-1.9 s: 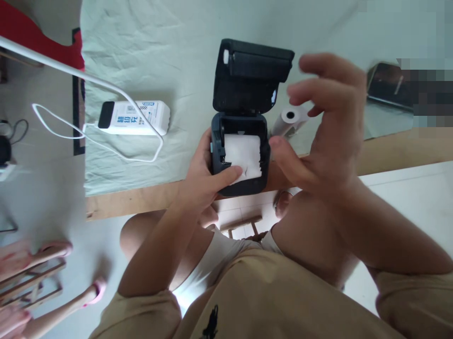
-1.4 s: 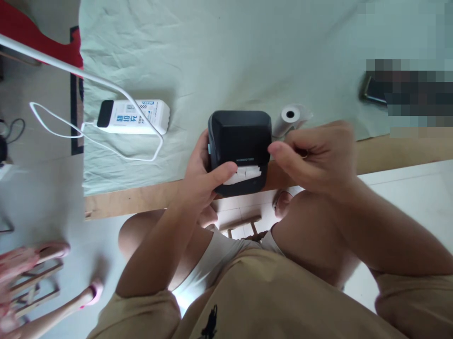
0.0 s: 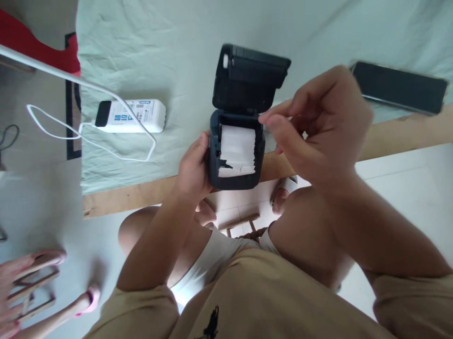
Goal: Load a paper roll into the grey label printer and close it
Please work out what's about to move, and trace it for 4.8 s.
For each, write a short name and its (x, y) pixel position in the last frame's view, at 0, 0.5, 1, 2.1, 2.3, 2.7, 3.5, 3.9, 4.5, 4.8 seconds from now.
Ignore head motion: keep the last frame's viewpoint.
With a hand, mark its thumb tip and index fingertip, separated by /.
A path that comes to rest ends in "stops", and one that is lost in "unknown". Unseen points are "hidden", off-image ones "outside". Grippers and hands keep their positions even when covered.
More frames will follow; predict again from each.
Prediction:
thin paper roll with wide black core: (238, 143) (249, 139) hidden (312, 89) stops
white paper roll with narrow core: (275, 114) (275, 114) (275, 114) (277, 118) (251, 130) (237, 136) (241, 146) hidden hidden hidden
left hand: (204, 120)/(226, 135) (221, 136)/(229, 143) (213, 133)/(220, 145) (215, 132)/(225, 138) (220, 132)/(228, 136) (222, 133)/(226, 134) (241, 166)/(224, 120) (236, 161)/(220, 122) (210, 130)/(222, 134) (212, 128)/(216, 137)
right hand: (265, 119)/(286, 121) (259, 145)/(251, 118) unknown

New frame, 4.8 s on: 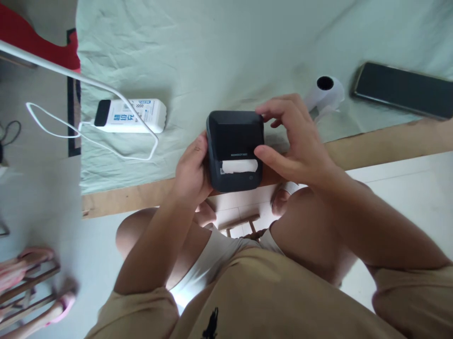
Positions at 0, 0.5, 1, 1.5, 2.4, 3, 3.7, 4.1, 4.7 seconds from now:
grey label printer: (236, 151) (240, 150) (246, 156) (240, 149) stops
thin paper roll with wide black core: (321, 92) (321, 92) (321, 92) (321, 92) (321, 92) (319, 94) (242, 135) (242, 132) (238, 146)
white paper roll with narrow core: hidden (243, 150) (252, 150) (296, 102) (274, 118) stops
left hand: (213, 131)/(217, 140) (215, 127)/(227, 138) (241, 151)/(240, 135) (227, 141)/(225, 125) (225, 138)/(223, 127) (226, 138)/(225, 126) (227, 139)/(225, 127) (228, 141)/(225, 129) (225, 142)/(224, 126)
right hand: (253, 151)/(251, 116) (262, 141)/(269, 118) (256, 143)/(255, 134) (287, 125)/(287, 95) (316, 105)/(347, 46) (303, 114)/(309, 76) (255, 139)/(243, 139) (254, 139)/(254, 142) (240, 166)/(246, 166)

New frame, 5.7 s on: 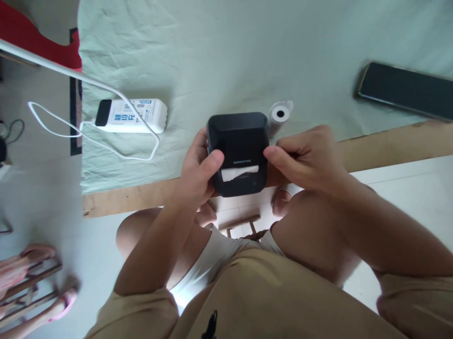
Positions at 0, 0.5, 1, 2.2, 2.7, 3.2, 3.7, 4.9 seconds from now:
thin paper roll with wide black core: hidden hidden hidden (249, 150) (343, 95) (325, 97) stops
white paper roll with narrow core: (277, 119) (277, 119) (277, 119) (277, 119) (277, 119) (277, 119) (279, 125) (290, 180)
left hand: (222, 147)/(227, 132) (222, 142)/(229, 132) (205, 125)/(221, 139) (226, 144)/(234, 144) (218, 140)/(217, 154) stops
right hand: (260, 148)/(302, 166) (247, 149)/(287, 160) (250, 164)/(282, 153) (254, 158)/(246, 139) (310, 104)/(326, 97) (309, 108)/(321, 80) (274, 139)/(261, 116) (275, 185)/(266, 156)

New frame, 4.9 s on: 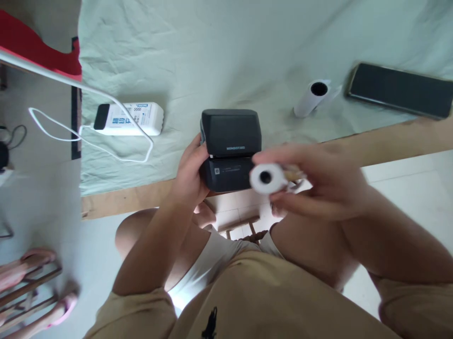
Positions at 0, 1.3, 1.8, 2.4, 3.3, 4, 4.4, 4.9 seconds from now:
white paper roll with narrow core: (275, 178) (229, 146) hidden hidden hidden (235, 148) (236, 144) (235, 142)
left hand: (208, 139)/(209, 153) (231, 160)/(214, 121) (237, 169)/(218, 127) (226, 150)/(222, 137) (203, 135)/(213, 149) (200, 134)/(216, 143) (206, 132)/(221, 140) (206, 131)/(223, 135)
right hand: (263, 184)/(254, 155) (246, 162)/(241, 158) (289, 128)/(278, 99) (245, 158)/(242, 118) (250, 167)/(250, 128) (269, 132)/(275, 123) (280, 131)/(271, 138) (249, 132)/(235, 116)

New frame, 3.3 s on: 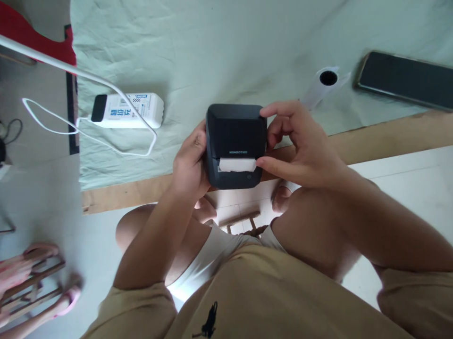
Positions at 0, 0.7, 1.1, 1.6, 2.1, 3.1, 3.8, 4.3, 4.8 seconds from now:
grey label printer: (236, 146) (239, 137) (238, 139) (237, 139) (235, 138) hidden (232, 134) (232, 132) (231, 138)
thin paper roll with wide black core: (320, 89) (320, 89) (320, 89) (320, 89) (320, 89) (320, 89) (320, 89) (320, 85) (281, 102)
white paper roll with narrow core: hidden (240, 141) (241, 137) (240, 136) (239, 134) (293, 77) (285, 109) (281, 110) (281, 110)
left hand: (207, 126)/(217, 141) (203, 125)/(221, 134) (210, 124)/(227, 131) (210, 122)/(228, 126) (209, 122)/(226, 127) unknown
right hand: (255, 160)/(257, 119) (279, 121)/(286, 111) (289, 122)/(280, 129) (256, 123)/(240, 107) (247, 140)/(233, 117) (271, 81)/(274, 63) (277, 125)/(274, 102) (304, 95)/(311, 56) (254, 117)/(252, 80)

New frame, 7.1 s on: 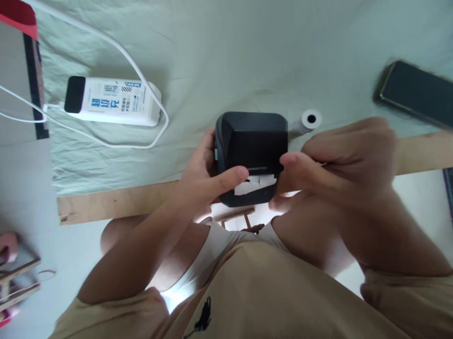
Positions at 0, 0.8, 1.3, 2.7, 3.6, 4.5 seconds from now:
thin paper roll with wide black core: hidden hidden hidden (400, 51) (349, 85) (349, 85)
white paper roll with narrow core: (307, 122) (307, 122) (307, 122) (307, 122) (302, 123) (254, 146)
left hand: (249, 167)/(236, 132) (212, 128)/(229, 134) (211, 129)/(229, 135) (222, 127)/(235, 134) (223, 127)/(232, 140) (247, 151)/(238, 133)
right hand: (276, 155)/(325, 186) (254, 149)/(295, 177) (265, 164)/(290, 150) (368, 65)/(370, 51) (285, 135)/(284, 112) (273, 141)/(265, 151)

